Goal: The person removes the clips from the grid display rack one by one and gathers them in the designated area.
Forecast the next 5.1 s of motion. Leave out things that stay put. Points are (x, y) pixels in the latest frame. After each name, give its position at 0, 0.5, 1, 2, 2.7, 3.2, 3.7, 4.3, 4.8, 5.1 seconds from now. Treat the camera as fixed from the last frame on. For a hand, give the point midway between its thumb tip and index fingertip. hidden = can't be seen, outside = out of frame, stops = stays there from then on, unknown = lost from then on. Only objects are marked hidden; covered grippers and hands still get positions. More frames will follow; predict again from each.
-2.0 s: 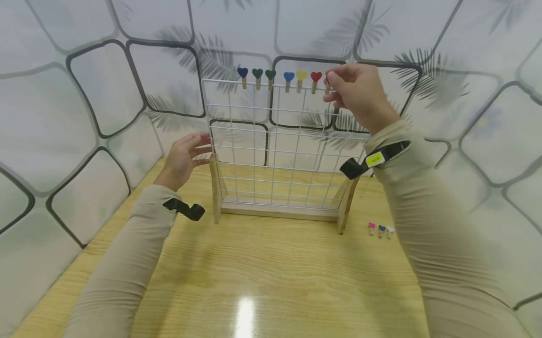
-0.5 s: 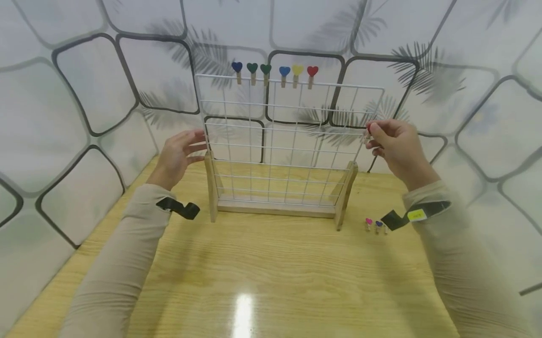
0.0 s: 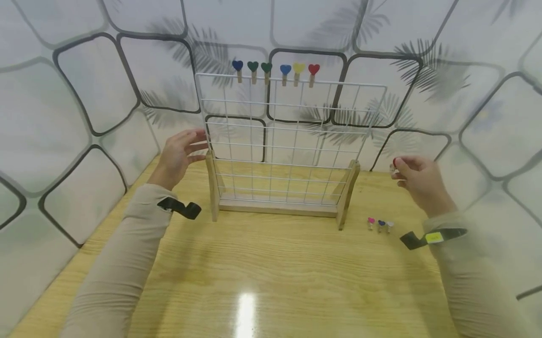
red heart clip: (394, 167) (398, 205) (400, 227) stops
red heart clip: (313, 73) (313, 73) (313, 73) (313, 73) (313, 73) (313, 73) (313, 73) (313, 74) (315, 67) (323, 67)
right hand: (392, 161) (395, 201) (398, 222) (401, 220) (403, 137) (368, 80) (325, 68) (310, 69) (316, 62) (323, 62)

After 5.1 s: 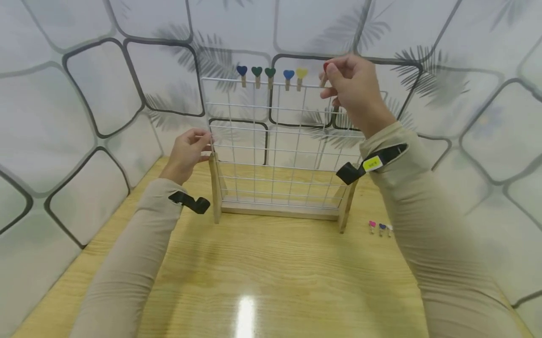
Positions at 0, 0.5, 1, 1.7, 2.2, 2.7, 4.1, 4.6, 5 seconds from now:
red heart clip: (325, 72) (362, 99) (398, 146) (407, 204) (411, 228) (408, 234) hidden hidden hidden
right hand: (326, 68) (361, 95) (396, 142) (405, 198) (409, 224) (406, 231) (339, 117) (317, 78) (300, 72)

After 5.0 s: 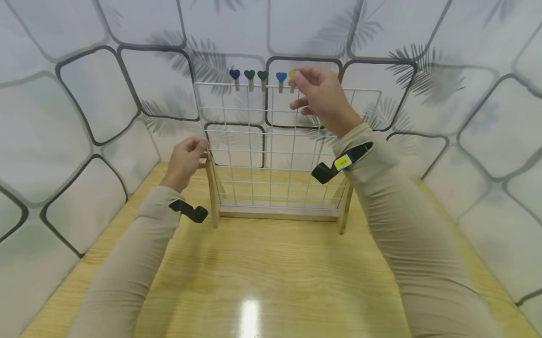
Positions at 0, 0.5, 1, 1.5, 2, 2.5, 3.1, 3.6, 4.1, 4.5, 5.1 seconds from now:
yellow heart clip: (293, 79) (295, 79) (305, 61) (343, 105) (378, 164) (407, 209) (417, 235) stops
right hand: (293, 74) (287, 76) (296, 58) (334, 101) (373, 159) (403, 201) (414, 233) (414, 232) unknown

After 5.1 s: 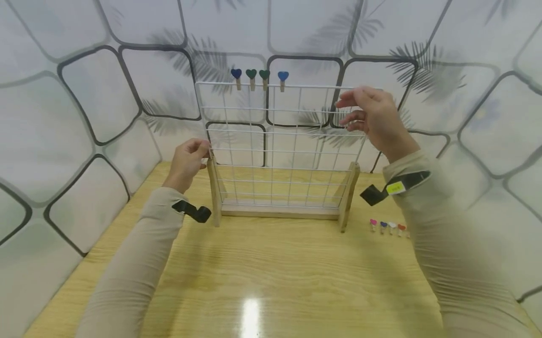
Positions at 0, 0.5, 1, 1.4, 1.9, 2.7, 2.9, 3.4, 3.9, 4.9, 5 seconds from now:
light blue heart clip: (283, 80) (283, 80) (281, 80) (281, 79) (300, 71) (392, 169) (401, 182) (424, 218) (427, 238) stops
right hand: (346, 94) (313, 75) (281, 74) (282, 75) (300, 66) (389, 165) (398, 177) (422, 212) (426, 239) (410, 172) (402, 156)

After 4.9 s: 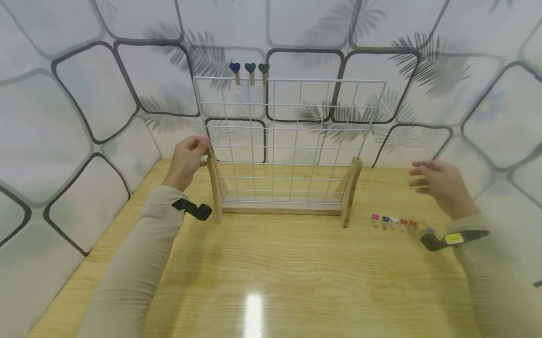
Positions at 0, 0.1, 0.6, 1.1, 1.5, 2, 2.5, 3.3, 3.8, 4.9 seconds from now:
green heart clip: (264, 72) (264, 72) (264, 72) (264, 72) (264, 73) (266, 64) (319, 105) (382, 215) (381, 237) (382, 240)
right hand: (413, 167) (405, 151) (339, 99) (285, 68) (262, 67) (266, 57) (316, 103) (380, 211) (379, 234) (346, 137)

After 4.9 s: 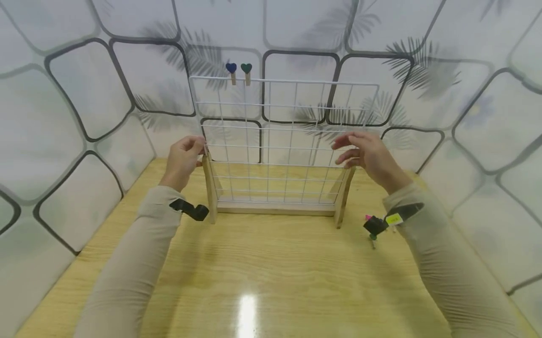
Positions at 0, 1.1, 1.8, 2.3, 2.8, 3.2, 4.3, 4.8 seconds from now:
green heart clip: (246, 72) (246, 73) (251, 60) (290, 107) (337, 176) (362, 210) (383, 241) (383, 241)
right hand: (340, 139) (248, 64) (252, 57) (290, 103) (335, 171) (361, 206) (383, 232) (361, 176)

